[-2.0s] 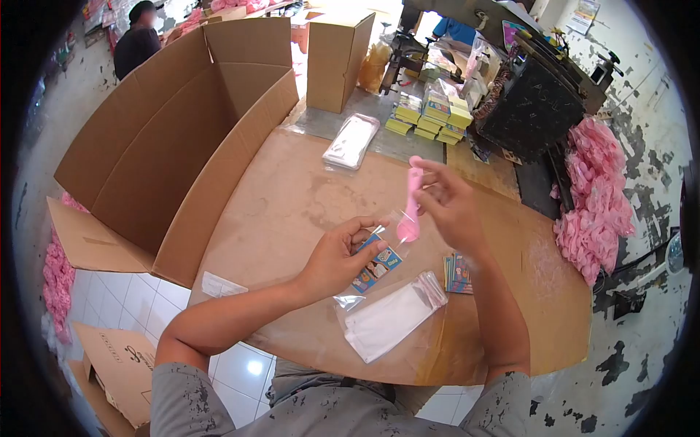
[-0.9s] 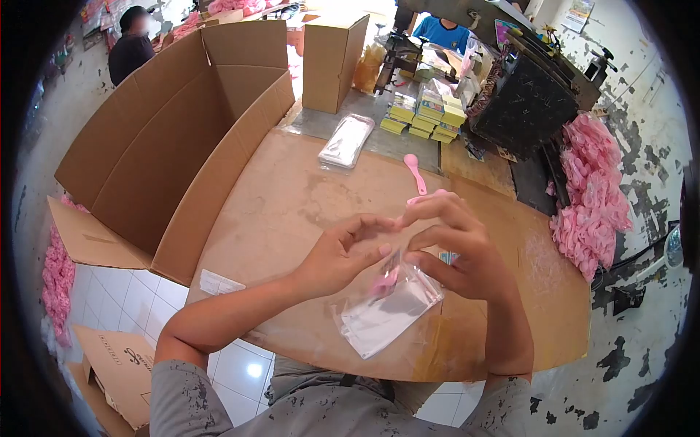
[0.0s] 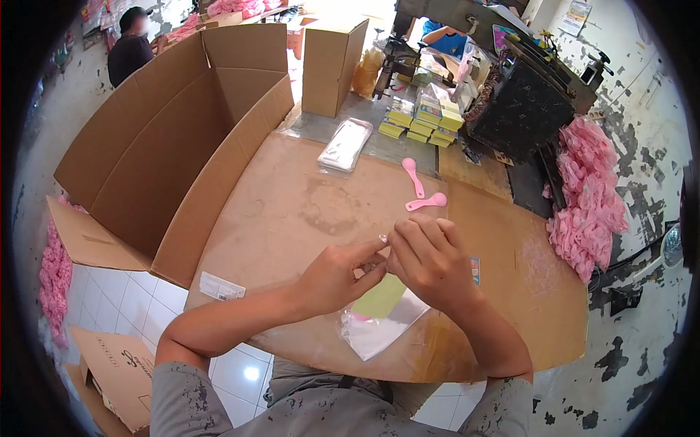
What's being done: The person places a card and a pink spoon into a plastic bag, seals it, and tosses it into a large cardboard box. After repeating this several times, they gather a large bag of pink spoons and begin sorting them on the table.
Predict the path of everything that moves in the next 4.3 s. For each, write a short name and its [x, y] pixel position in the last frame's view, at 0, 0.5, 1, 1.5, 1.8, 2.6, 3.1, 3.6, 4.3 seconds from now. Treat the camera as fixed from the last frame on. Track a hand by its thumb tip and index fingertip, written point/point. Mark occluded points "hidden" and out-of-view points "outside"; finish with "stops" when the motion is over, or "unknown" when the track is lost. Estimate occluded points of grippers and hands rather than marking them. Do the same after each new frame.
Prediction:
pink plastic spoon: [379, 294] [375, 301] [386, 307] [386, 310] [384, 308] [388, 302] [391, 307] [395, 290] hidden
blue picture card with yellow back: [380, 297] [384, 279] [390, 281] [394, 285] [392, 283] [397, 279] [399, 282] [406, 259] hidden
clear plastic bag: [380, 293] [384, 276] [392, 276] [396, 277] [394, 276] [396, 281] [399, 284] [404, 262] hidden
left hand: [381, 268]/[391, 238] [378, 250]/[387, 229] [384, 252]/[392, 239] [385, 261]/[389, 259] [383, 255]/[388, 255] [384, 261]/[394, 251] [384, 263]/[394, 255] [388, 261]/[395, 245] [391, 290]/[394, 272]
right hand: [397, 251]/[400, 235] [554, 243]/[554, 235] [541, 261]/[540, 245] [549, 256]/[549, 250] [547, 246]/[547, 240] [418, 261]/[411, 255] [420, 267]/[414, 260] [421, 267]/[418, 242] [469, 277]/[469, 258]

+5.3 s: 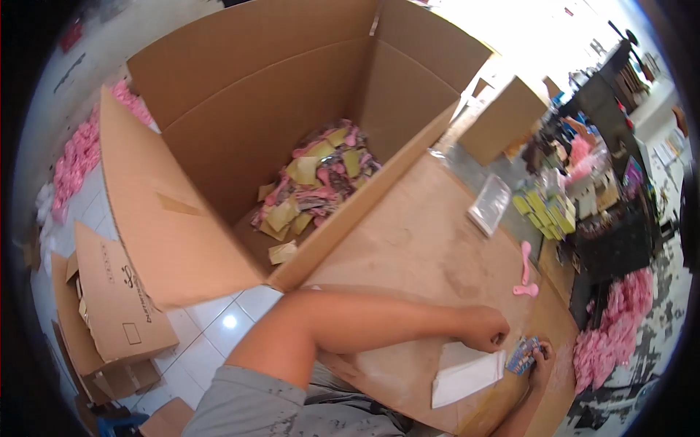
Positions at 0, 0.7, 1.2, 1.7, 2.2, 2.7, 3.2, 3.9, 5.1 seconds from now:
pink plastic spoon: [526, 290] [526, 290] [526, 290] [526, 290] [526, 290] [531, 291] [525, 315] [519, 319] [510, 315]
blue picture card with yellow back: [527, 354] [531, 348] [547, 327] [560, 343] [541, 347] [535, 339] [531, 347] [525, 352] [516, 360]
clear plastic bag: [468, 365] [473, 353] [488, 342] [500, 338] [500, 339] [503, 329] [496, 339] [491, 342] [487, 343]
left hand: [493, 349]/[492, 344] [497, 340]/[497, 339] [507, 325]/[502, 325] [506, 329]/[504, 331] [507, 323]/[508, 320] [512, 316]/[513, 310] [510, 326]/[512, 320] [511, 325]/[513, 321] [510, 321]/[505, 322]
right hand: [536, 349]/[535, 348] [539, 344]/[540, 339] [537, 321]/[541, 313] [530, 331]/[535, 324] [526, 334]/[524, 327] [537, 304]/[544, 287] [546, 316]/[559, 298] [539, 320]/[552, 303] [533, 321]/[541, 311]

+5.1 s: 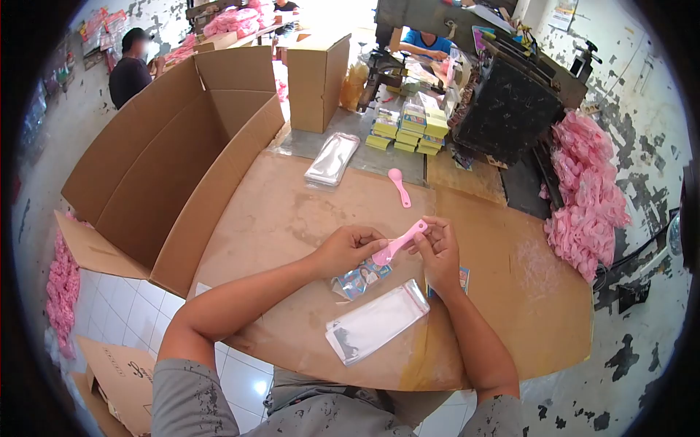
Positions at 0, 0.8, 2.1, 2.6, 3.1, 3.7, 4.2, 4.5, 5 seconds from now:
pink plastic spoon: [399, 243] [398, 240] [399, 249] [404, 247] [403, 245] [416, 243] [437, 257] [421, 257] [444, 251]
left hand: [383, 246]/[386, 250] [381, 237]/[380, 238] [383, 252]/[379, 246] [385, 262]/[388, 249] [385, 257]/[392, 243] [380, 268]/[390, 241] [383, 263]/[393, 235] [384, 264]/[391, 226] [389, 257]/[396, 240]
right hand: [415, 234]/[422, 220] [422, 232]/[427, 217] [419, 232]/[425, 226] [423, 230]/[429, 224] [424, 231]/[431, 225] [437, 222]/[439, 213] [428, 233]/[420, 230] [397, 256]/[397, 252] [420, 241]/[420, 235]

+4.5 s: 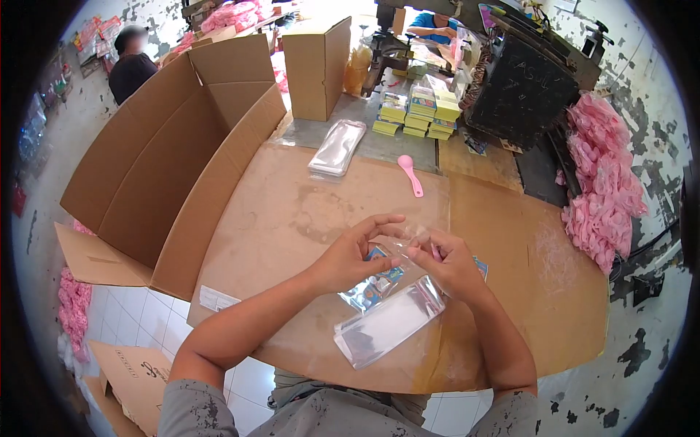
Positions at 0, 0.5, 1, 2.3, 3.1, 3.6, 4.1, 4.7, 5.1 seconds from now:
pink plastic spoon: [435, 252] [460, 246] [450, 238] [381, 282] [409, 265] [398, 307] [388, 306] [379, 301] [382, 291]
blue picture card with yellow back: [371, 284] [379, 277] [378, 286] [377, 289] [385, 313] [392, 333] [387, 336] [383, 313] [392, 303]
clear plastic bag: [380, 274] [385, 270] [387, 276] [382, 283] [409, 261] [393, 325] [390, 327] [384, 307] [388, 297]
left hand: [395, 262]/[402, 219] [400, 255]/[408, 234] [403, 268]/[410, 250] [397, 258]/[408, 257] [410, 290]/[419, 236] [393, 299]/[394, 264] [396, 307]/[390, 263] [370, 293]/[381, 270] [374, 277]/[384, 269]
right hand: [409, 253]/[409, 248] [434, 236]/[434, 230] [464, 207]/[461, 195] [419, 248]/[415, 232] [436, 255]/[427, 239] [407, 276]/[402, 257] [405, 279]/[400, 262] [591, 277]/[595, 263] [559, 263]/[558, 243]

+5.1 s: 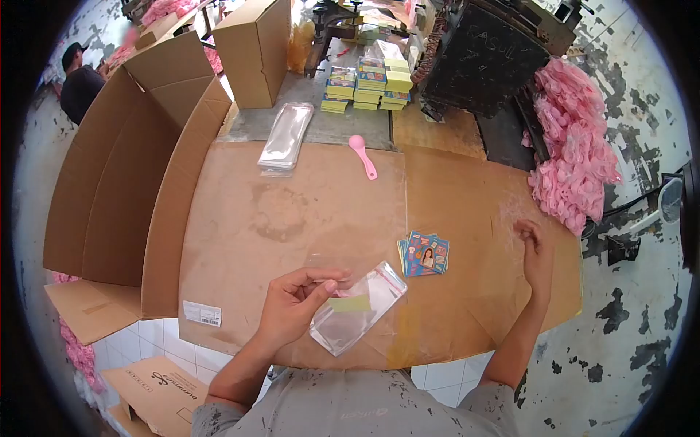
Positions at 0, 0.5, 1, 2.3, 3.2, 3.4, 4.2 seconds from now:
pink plastic spoon: [339, 294] [307, 296] [305, 290] [344, 274] [337, 268] [333, 263] hidden
blue picture card with yellow back: [350, 304] [318, 313] [320, 310] [359, 298] [353, 293] [351, 285] hidden
clear plastic bag: [346, 299] [316, 307] [317, 302] [358, 291] [352, 287] [350, 279] hidden
left hand: [330, 282]/[339, 272] [300, 279]/[309, 277] [304, 290]/[310, 273] [333, 272]/[342, 257] [328, 269]/[334, 254] [328, 272]/[331, 252] [361, 293]/[355, 278]
right hand: [523, 237]/[522, 217] [532, 216]/[531, 201] [534, 230]/[530, 225] [372, 268]/[369, 261] [365, 274]/[359, 261] [364, 284]/[360, 272] [438, 255]/[441, 239]

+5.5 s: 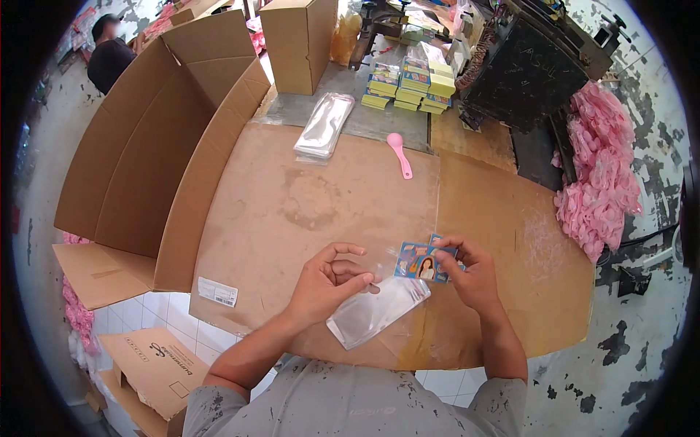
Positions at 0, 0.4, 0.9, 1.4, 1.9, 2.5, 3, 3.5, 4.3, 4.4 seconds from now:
pink plastic spoon: [400, 154] [400, 154] [400, 154] [391, 227] [379, 258] [365, 295] [362, 316] [389, 283] hidden hidden
blue picture card with yellow back: [422, 262] [397, 280] [361, 291] [347, 278] [352, 289] [361, 301] [351, 322] [358, 317] [368, 310] [368, 313]
clear plastic bag: [370, 293] [369, 294] [361, 292] [350, 277] [357, 283] [361, 297] [358, 313] [383, 277] [372, 302] [369, 304]
left hand: [366, 278]/[364, 254] [374, 289]/[374, 251] [365, 275]/[365, 249] [353, 262]/[350, 240] [361, 270]/[366, 256] [369, 279]/[376, 272] [365, 283]/[372, 254] [375, 287]/[381, 250] [369, 294]/[375, 257] [370, 294]/[376, 255]
right hand: [438, 257]/[437, 247] [413, 266]/[407, 250] [394, 213]/[394, 203] [419, 216]/[411, 214] [403, 244]/[389, 233] [382, 280]/[346, 254] [382, 306]/[375, 299] [384, 265]/[384, 251] [384, 258]/[379, 246] [395, 251]/[394, 237]

